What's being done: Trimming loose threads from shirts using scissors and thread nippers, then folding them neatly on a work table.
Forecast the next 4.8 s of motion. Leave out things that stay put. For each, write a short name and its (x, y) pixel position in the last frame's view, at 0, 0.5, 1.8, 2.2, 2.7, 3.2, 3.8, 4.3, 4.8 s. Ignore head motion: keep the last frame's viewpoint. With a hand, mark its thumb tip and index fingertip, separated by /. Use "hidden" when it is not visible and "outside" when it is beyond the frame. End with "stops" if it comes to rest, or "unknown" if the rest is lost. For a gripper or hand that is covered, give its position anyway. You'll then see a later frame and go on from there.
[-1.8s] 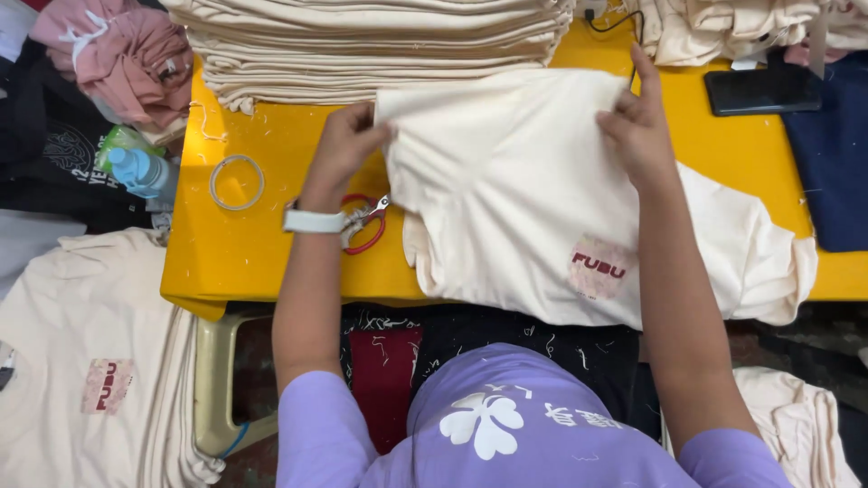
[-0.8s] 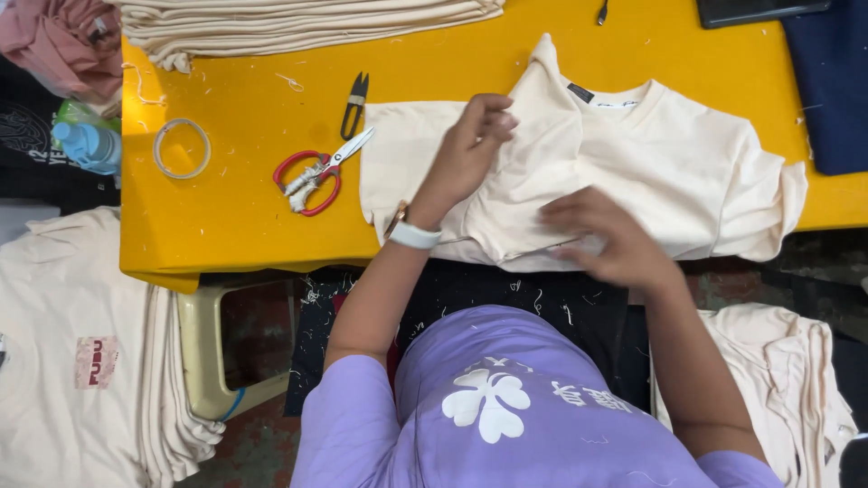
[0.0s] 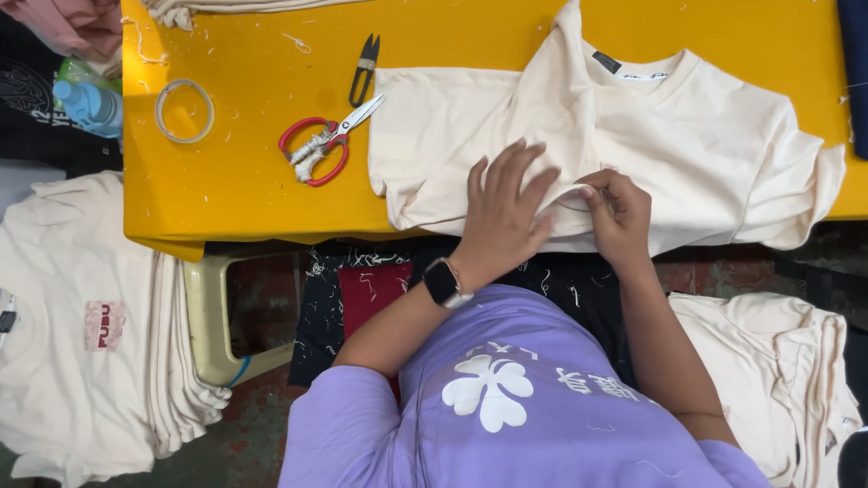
left hand: (549, 214)/(556, 172) (508, 214)/(518, 213) (528, 219)/(523, 213) (502, 224)/(505, 211) (473, 186)/(467, 181) (456, 179)/(461, 133) (484, 205)/(512, 186) (514, 203)/(506, 175) (518, 210)/(531, 189)
right hand: (584, 186)/(580, 190) (623, 181)/(622, 182) (529, 226)/(545, 192) (525, 236)/(533, 210) (642, 207)/(601, 188) (671, 195)/(651, 170) (695, 203)/(665, 236) (709, 208)/(669, 242) (643, 227)/(608, 152)

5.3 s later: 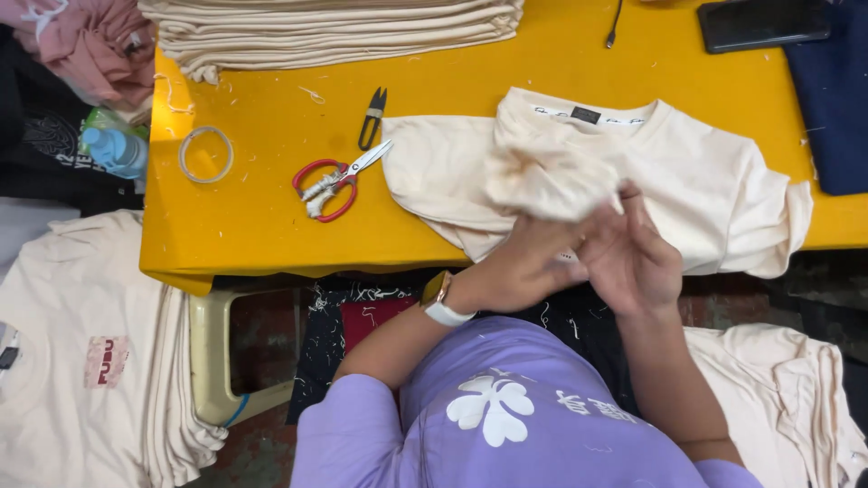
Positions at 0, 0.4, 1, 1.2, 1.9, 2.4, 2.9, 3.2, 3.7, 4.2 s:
red-handled scissors: (339, 179) (337, 175) (467, 242) (490, 240) (508, 236) (505, 235) (493, 227) (494, 197) (482, 217) (492, 225)
left hand: (601, 270)/(610, 233) (326, 199)/(320, 180) (454, 277)/(459, 235) (475, 279)/(484, 218) (496, 275)/(502, 233) (505, 275)/(515, 238) (493, 257)/(495, 219) (528, 215)/(504, 187) (515, 233)/(498, 215) (520, 243)/(505, 225)
right hand: (638, 218)/(624, 186) (577, 207)/(613, 160) (543, 212)/(574, 168) (547, 212)/(582, 167) (544, 216)/(584, 169) (547, 215)/(586, 165) (548, 215)/(590, 160) (533, 226)/(599, 159) (594, 203)/(633, 129) (569, 195)/(606, 146)

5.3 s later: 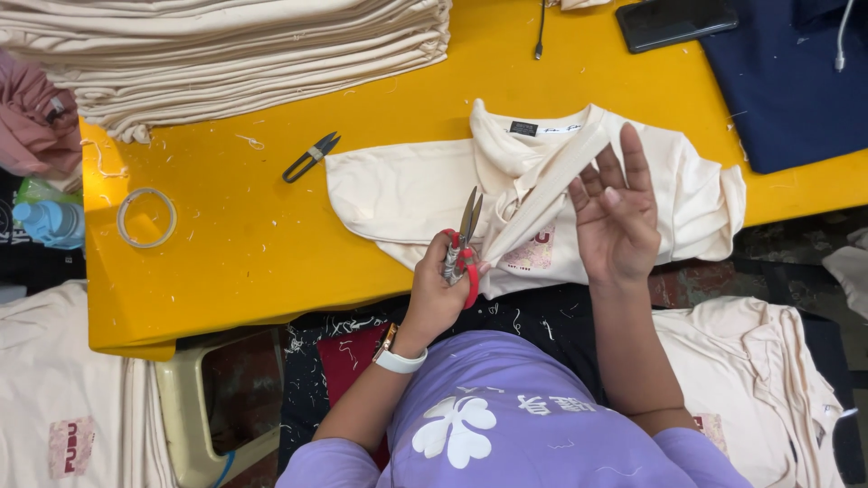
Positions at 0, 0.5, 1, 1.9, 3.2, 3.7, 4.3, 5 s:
red-handled scissors: (461, 252) (481, 242) (492, 249) (498, 274) (510, 273) (493, 271) (489, 256) (500, 278)
left hand: (486, 266)/(466, 246) (504, 254)/(483, 237) (502, 266)/(489, 246) (488, 307)/(490, 274) (497, 301)/(505, 276) (488, 300)/(492, 273) (516, 278)/(502, 244) (493, 310)/(492, 277)
right hand: (606, 198)/(629, 133) (548, 213)/(577, 160) (529, 234)/(543, 205) (541, 242)/(582, 191) (551, 238)/(580, 196) (554, 241)/(575, 192) (559, 237)/(573, 200) (544, 243)/(572, 193)

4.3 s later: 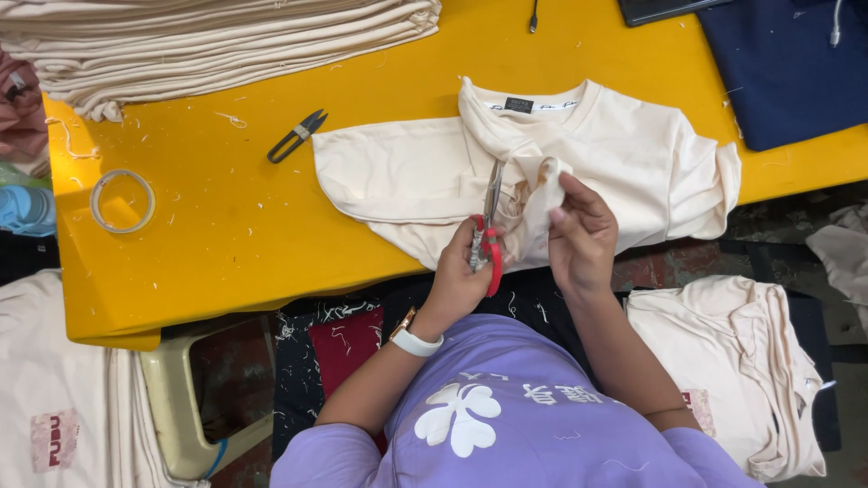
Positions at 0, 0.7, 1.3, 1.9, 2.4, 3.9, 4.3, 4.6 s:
cream FUBU t-shirt: (536, 172) (538, 171) (538, 170) (539, 171) (540, 171) (547, 173) (559, 193) (557, 268)
red-handled scissors: (486, 236) (495, 259) (503, 251) (497, 256) (503, 250) (240, 231) stops
left hand: (511, 258)/(497, 224) (488, 292)/(486, 258) (491, 286)/(493, 254) (487, 289)/(488, 258) (492, 286)/(496, 254) (477, 212)/(463, 200) (403, 183)/(381, 156) (204, 328)/(72, 338)
right hand: (555, 216)/(569, 179) (540, 223)/(569, 171) (538, 224)/(572, 174) (541, 220)/(574, 170) (537, 222)/(571, 173) (752, 234)/(754, 243) (745, 245)/(745, 230) outside

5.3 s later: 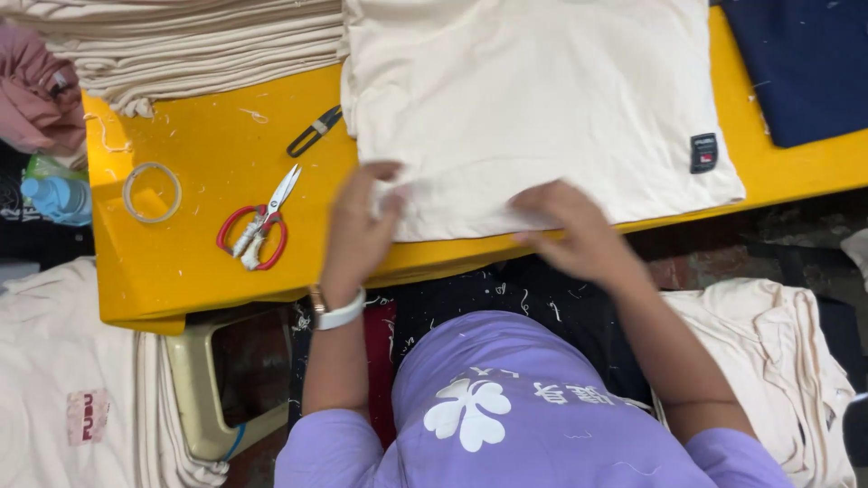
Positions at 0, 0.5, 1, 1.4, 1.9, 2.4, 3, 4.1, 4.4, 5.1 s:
cream FUBU t-shirt: (536, 115) (532, 108) (532, 107) (538, 109) (543, 109) (541, 114) (535, 111) (519, 136) (510, 144) (518, 139)
black thread nippers: (315, 131) (315, 131) (315, 131) (315, 131) (348, 123) (459, 162) (317, 193) stops
left hand: (401, 194)/(398, 168) (402, 221)/(421, 199) (462, 208)/(440, 166) (422, 178)/(413, 157) (335, 141)/(339, 117) (452, 172)/(451, 167) (484, 229)/(482, 182) (318, 217)/(323, 218) (324, 212)/(328, 212) (321, 216)/(308, 212)
right hand: (509, 238)/(513, 208) (628, 138)/(625, 152) (480, 162)/(468, 153) (469, 157)/(471, 160) (474, 154)/(476, 157) (472, 161)/(475, 162) (490, 200)/(485, 200) outside outside (709, 216)/(696, 204)

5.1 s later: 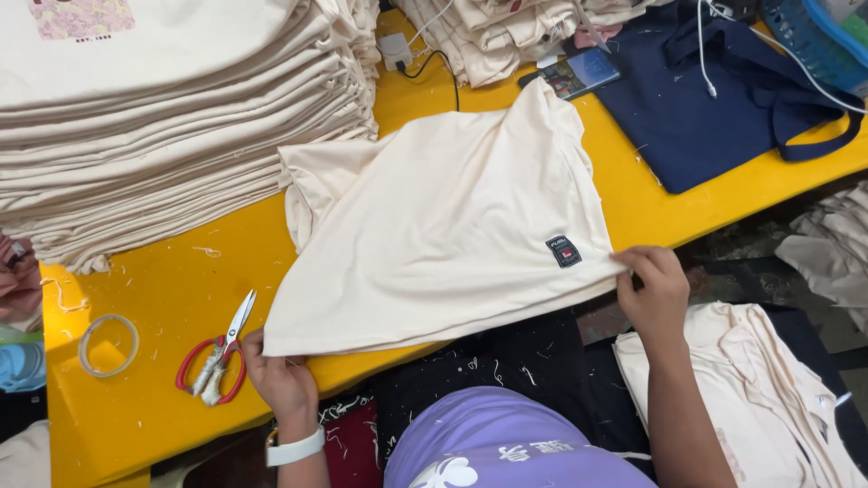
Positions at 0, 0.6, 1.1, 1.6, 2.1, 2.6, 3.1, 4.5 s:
cream FUBU t-shirt: (448, 230) (452, 223) (455, 222) (464, 210) (440, 249) (475, 234) (465, 240) (445, 210)
left hand: (279, 334)/(266, 333) (211, 325)/(206, 295) (206, 328)/(214, 297) (276, 343)/(243, 294) (291, 362)/(320, 310) (332, 328)/(299, 310) (292, 321)/(255, 306) (273, 325)/(263, 318)
right hand: (630, 266)/(616, 257) (676, 257)/(663, 241) (730, 258)/(684, 222) (727, 218)/(699, 194) unknown

